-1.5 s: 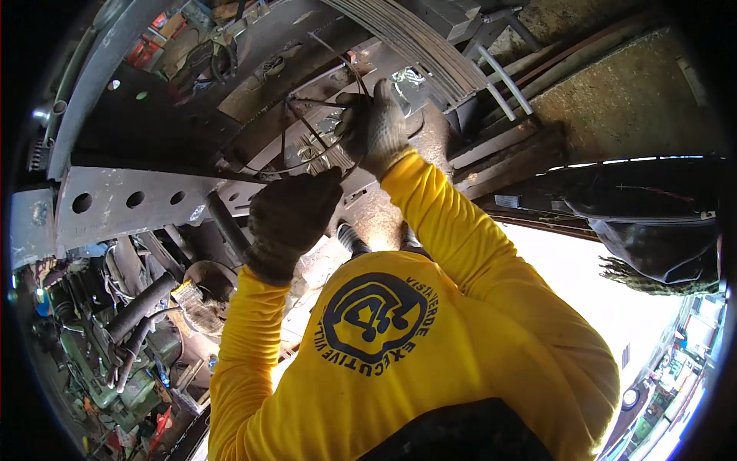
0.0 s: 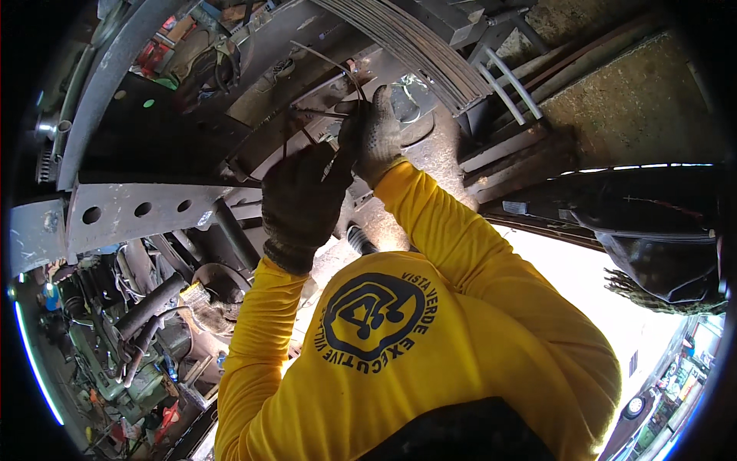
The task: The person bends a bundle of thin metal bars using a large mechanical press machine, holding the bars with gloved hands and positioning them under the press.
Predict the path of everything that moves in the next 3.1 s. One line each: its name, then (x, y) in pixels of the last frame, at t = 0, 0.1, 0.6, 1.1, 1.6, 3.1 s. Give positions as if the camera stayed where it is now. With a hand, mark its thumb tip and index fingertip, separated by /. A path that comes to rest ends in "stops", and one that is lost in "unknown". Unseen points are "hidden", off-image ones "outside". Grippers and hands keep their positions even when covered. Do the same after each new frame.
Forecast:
right hand: (389, 87)/(340, 108) (389, 90)/(343, 103) (379, 87)/(336, 107) (373, 107)/(343, 111) (370, 112)/(343, 110) (364, 109)/(348, 109)

